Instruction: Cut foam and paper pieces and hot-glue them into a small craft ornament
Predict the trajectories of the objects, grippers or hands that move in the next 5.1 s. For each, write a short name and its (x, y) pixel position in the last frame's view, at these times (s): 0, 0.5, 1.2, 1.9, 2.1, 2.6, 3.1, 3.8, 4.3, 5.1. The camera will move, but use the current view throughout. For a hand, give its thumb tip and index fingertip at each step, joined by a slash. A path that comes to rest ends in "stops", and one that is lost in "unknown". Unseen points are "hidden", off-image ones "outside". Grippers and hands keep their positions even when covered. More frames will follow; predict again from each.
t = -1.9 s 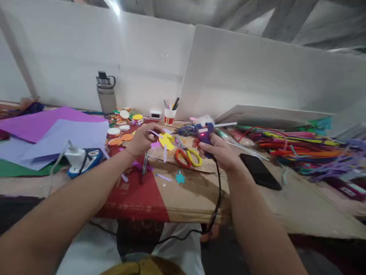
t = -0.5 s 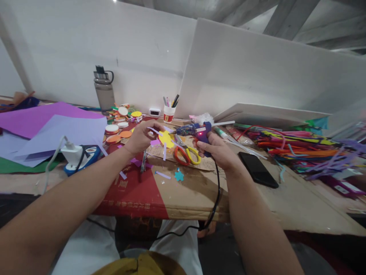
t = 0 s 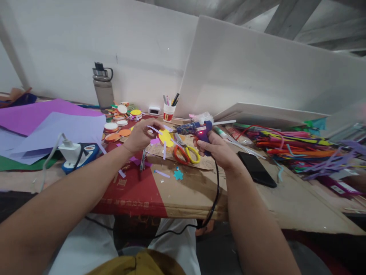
round foam ornament with purple strips: (166, 137) (166, 138) (166, 136) (164, 125) (165, 127) (166, 127) (166, 128) (162, 127) (166, 142) (167, 144)
blue hot glue gun: (200, 130) (200, 130) (202, 129) (206, 147) stops
short lilac paper strip: (162, 173) (162, 173) (162, 173) (162, 173) (160, 172) (158, 173) (158, 175) (178, 134) (182, 136) (176, 140)
left hand: (161, 136)/(164, 131) (162, 135)/(164, 131) (166, 135)/(162, 128) (163, 126)/(158, 121) (165, 129)/(159, 124) (165, 129)/(160, 125) (165, 130)/(161, 124) (163, 128)/(158, 122) (167, 142)/(164, 136) (168, 145)/(167, 137)
right hand: (196, 141)/(194, 133) (196, 141)/(194, 132) (199, 139)/(200, 137) (167, 172)/(169, 172) (164, 176)/(166, 176) (163, 175)/(166, 176) (162, 176)/(164, 178) (175, 153)/(175, 152) (184, 136)/(186, 137) (181, 139)/(176, 140)

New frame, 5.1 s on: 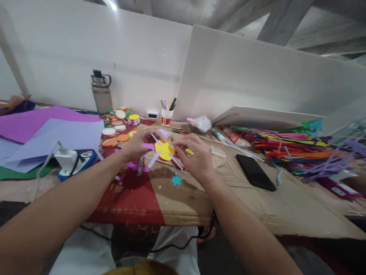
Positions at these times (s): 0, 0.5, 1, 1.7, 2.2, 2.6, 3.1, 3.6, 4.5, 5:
round foam ornament with purple strips: (164, 150) (165, 150) (165, 150) (165, 150) (164, 129) (161, 127) (164, 131) (165, 131) (164, 131) (159, 128)
left hand: (165, 151)/(164, 143) (165, 151)/(164, 143) (164, 150)/(164, 143) (165, 150)/(164, 142) (164, 135)/(164, 134) (162, 133)/(162, 132) (164, 135)/(164, 134) (164, 136)/(163, 135) (163, 136)/(163, 134) (160, 132)/(157, 131)
right hand: (178, 144)/(173, 145) (178, 147)/(171, 146) (177, 148)/(170, 148) (177, 148)/(169, 149) (185, 142)/(181, 133) (178, 143)/(176, 137) (170, 143)/(172, 149) (169, 145)/(170, 150) (167, 146)/(167, 151) (172, 144)/(171, 149)

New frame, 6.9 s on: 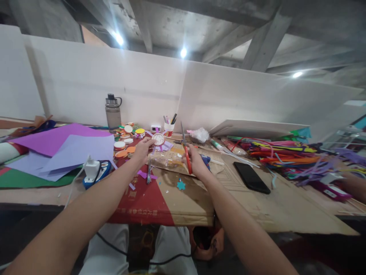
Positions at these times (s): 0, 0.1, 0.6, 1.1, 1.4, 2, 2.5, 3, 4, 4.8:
round foam ornament with purple strips: (158, 140) (158, 139) (161, 141) (161, 141) (162, 141) (158, 143) (158, 147) (159, 153) (159, 155) (156, 134)
scissors with red and yellow handles: (186, 150) (185, 150) (183, 154) (183, 154) (182, 154) (187, 152) (185, 155) (185, 157) (184, 158) (189, 149)
left hand: (157, 140)/(153, 142) (157, 140)/(152, 141) (159, 142)/(155, 142) (160, 142)/(156, 142) (160, 143)/(156, 142) (158, 142)/(156, 140) (159, 145)/(159, 144) (159, 151)/(160, 150) (160, 153)/(160, 152) (156, 137)/(152, 136)
right hand: (183, 158)/(183, 144) (183, 157)/(182, 145) (179, 158)/(182, 160) (179, 158)/(181, 161) (179, 158)/(181, 161) (182, 156)/(181, 152) (182, 158)/(179, 154) (183, 162)/(185, 166) (183, 162)/(185, 167) (182, 152)/(182, 150)

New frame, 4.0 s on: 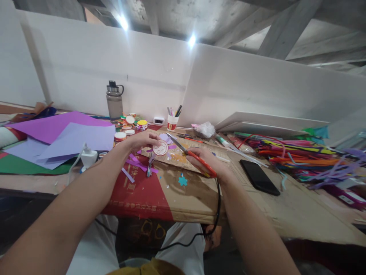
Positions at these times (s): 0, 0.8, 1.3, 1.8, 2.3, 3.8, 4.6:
round foam ornament with purple strips: (160, 147) (157, 125) (154, 125) (156, 126) (158, 127) (162, 132) (164, 133)
scissors with red and yellow handles: (188, 153) (193, 143) (183, 148) (182, 149) (183, 150) (177, 161) (176, 161)
left hand: (161, 146)/(162, 145) (158, 128)/(154, 127) (158, 127)/(154, 125) (160, 129)/(157, 126) (160, 130)/(158, 128) (163, 132)/(158, 131) (164, 134)/(160, 132)
right hand: (186, 157)/(188, 162) (185, 145)/(185, 143) (174, 150)/(180, 155) (173, 150)/(180, 157) (173, 149)/(180, 156) (173, 165)/(173, 165) (173, 166)/(173, 168)

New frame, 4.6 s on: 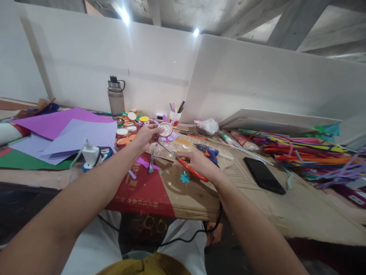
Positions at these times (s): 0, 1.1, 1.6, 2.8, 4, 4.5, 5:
round foam ornament with purple strips: (165, 129) (156, 124) (160, 126) (160, 128) (159, 131) (155, 130) (156, 129)
scissors with red and yellow handles: (178, 157) (186, 144) (187, 143) (187, 150) (185, 159) (184, 162) (177, 162)
left hand: (166, 130)/(162, 128) (157, 123)/(153, 124) (162, 125)/(159, 126) (162, 127)/(157, 127) (160, 130)/(157, 130) (155, 129)/(153, 128) (156, 128)/(153, 126)
right hand: (175, 163)/(174, 164) (177, 148)/(179, 151) (176, 147)/(181, 153) (182, 150)/(184, 154) (183, 161)/(184, 158) (184, 156)/(188, 158) (186, 151)/(185, 153)

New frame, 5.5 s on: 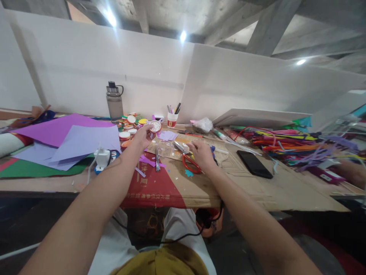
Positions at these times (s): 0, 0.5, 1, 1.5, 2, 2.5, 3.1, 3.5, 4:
round foam ornament with purple strips: (155, 126) (147, 126) (151, 127) (161, 136) (169, 135) stops
clear and teal pen: (157, 159) (157, 159) (156, 162) (197, 136) (191, 140) stops
left hand: (154, 126)/(152, 124) (149, 125)/(147, 122) (153, 124)/(151, 123) (164, 132)/(161, 130) (174, 134)/(170, 127) (177, 135)/(173, 129) stops
right hand: (188, 143)/(191, 151) (177, 139)/(173, 141) (159, 155)/(157, 158) (183, 131)/(187, 130) (175, 133)/(176, 131) stops

